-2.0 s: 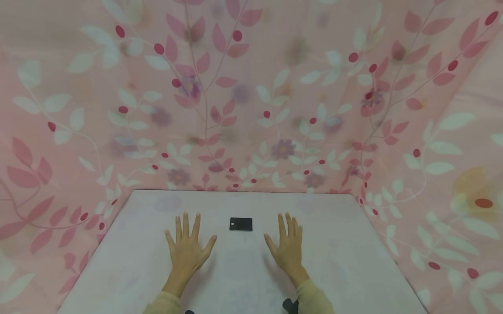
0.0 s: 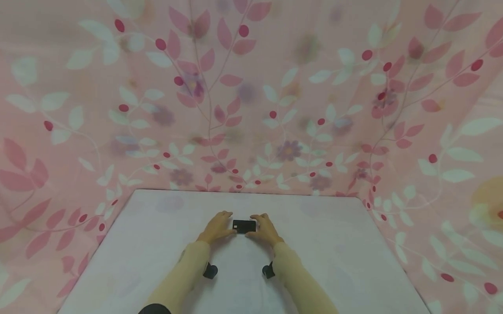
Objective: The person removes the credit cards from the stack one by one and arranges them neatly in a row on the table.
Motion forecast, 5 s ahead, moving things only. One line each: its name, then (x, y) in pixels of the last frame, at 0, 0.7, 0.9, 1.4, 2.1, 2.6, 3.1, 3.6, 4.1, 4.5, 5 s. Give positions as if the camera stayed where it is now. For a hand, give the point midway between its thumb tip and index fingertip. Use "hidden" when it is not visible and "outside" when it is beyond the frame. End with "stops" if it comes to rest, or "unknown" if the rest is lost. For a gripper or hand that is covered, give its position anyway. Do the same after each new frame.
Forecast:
black credit card: (244, 227) (245, 226) (245, 226) (244, 225) (243, 226) (241, 226) (236, 226) (227, 230) (215, 235) (204, 238) (193, 242)
left hand: (232, 224) (236, 229) (237, 229) (236, 228) (235, 229) (233, 229) (226, 229) (216, 232) (204, 237) (194, 241) (183, 245)
right hand: (246, 227) (247, 229) (247, 229) (247, 228) (247, 227) (244, 226) (239, 228) (230, 231) (218, 237) (208, 239) (198, 243)

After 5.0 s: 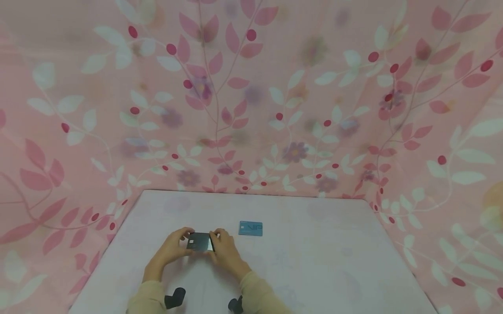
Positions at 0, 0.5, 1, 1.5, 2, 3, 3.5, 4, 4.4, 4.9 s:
black credit card: (200, 242) (190, 247) (183, 254) (181, 259) stops
left hand: (190, 244) (179, 250) (172, 257) (171, 261) stops
right hand: (205, 243) (194, 249) (186, 256) stops

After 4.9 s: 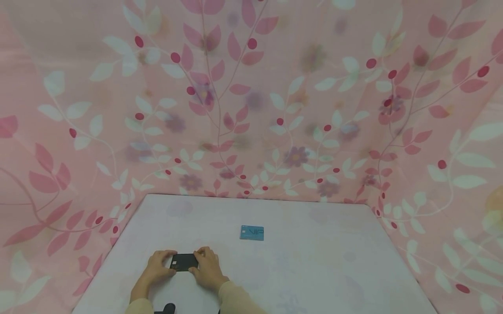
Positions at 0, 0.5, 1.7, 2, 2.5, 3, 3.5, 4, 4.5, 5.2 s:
left hand: (172, 265) (172, 265) (191, 250) (201, 246) (213, 243) (221, 237) (228, 232) (233, 232) (235, 233) (239, 233)
right hand: (188, 263) (189, 263) (209, 248) (216, 245) (226, 240) (236, 236) (246, 232) (253, 232) (254, 234) (256, 235)

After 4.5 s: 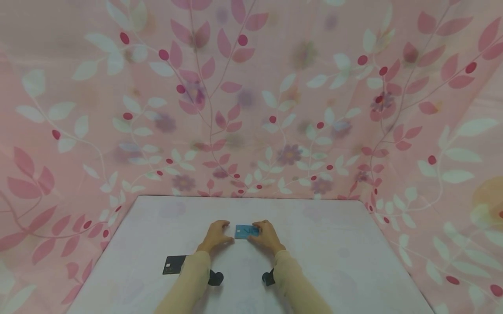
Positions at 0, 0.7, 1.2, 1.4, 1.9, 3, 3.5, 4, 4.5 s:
blue VIP credit card: (247, 232) (247, 232) (247, 232) (248, 231) (248, 231) (246, 230) (245, 230) (240, 234) (236, 238)
right hand: (249, 233) (251, 234) (251, 234) (251, 234) (251, 234) (250, 232) (248, 233) (245, 236) (241, 241)

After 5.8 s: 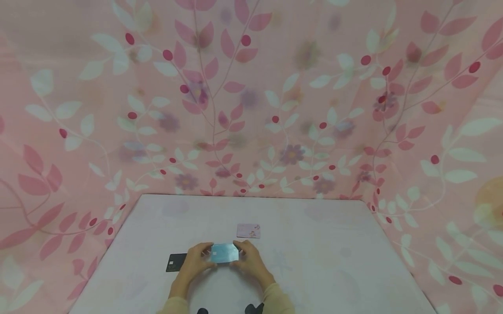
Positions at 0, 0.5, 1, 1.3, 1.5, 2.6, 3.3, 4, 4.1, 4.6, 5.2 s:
blue VIP credit card: (225, 253) (221, 255) (219, 257) (218, 258) (218, 258) (214, 261) stops
left hand: (213, 257) (209, 260) (206, 261) (206, 263) (205, 263) (202, 266) stops
right hand: (230, 255) (226, 258) (223, 259) (223, 260) (222, 260) (218, 264) stops

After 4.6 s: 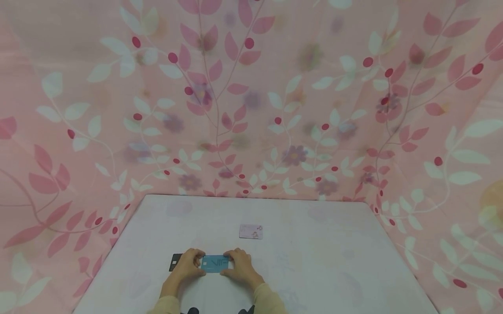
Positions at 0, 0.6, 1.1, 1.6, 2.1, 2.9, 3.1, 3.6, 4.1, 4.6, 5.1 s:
left hand: (202, 266) (202, 266) (203, 266) (203, 266) (202, 266) (204, 265) (204, 264) (208, 255) (223, 237) (232, 230) (238, 229)
right hand: (220, 266) (220, 266) (221, 265) (221, 265) (221, 265) (222, 263) (224, 260) (238, 248) (251, 240) (259, 235) (260, 232)

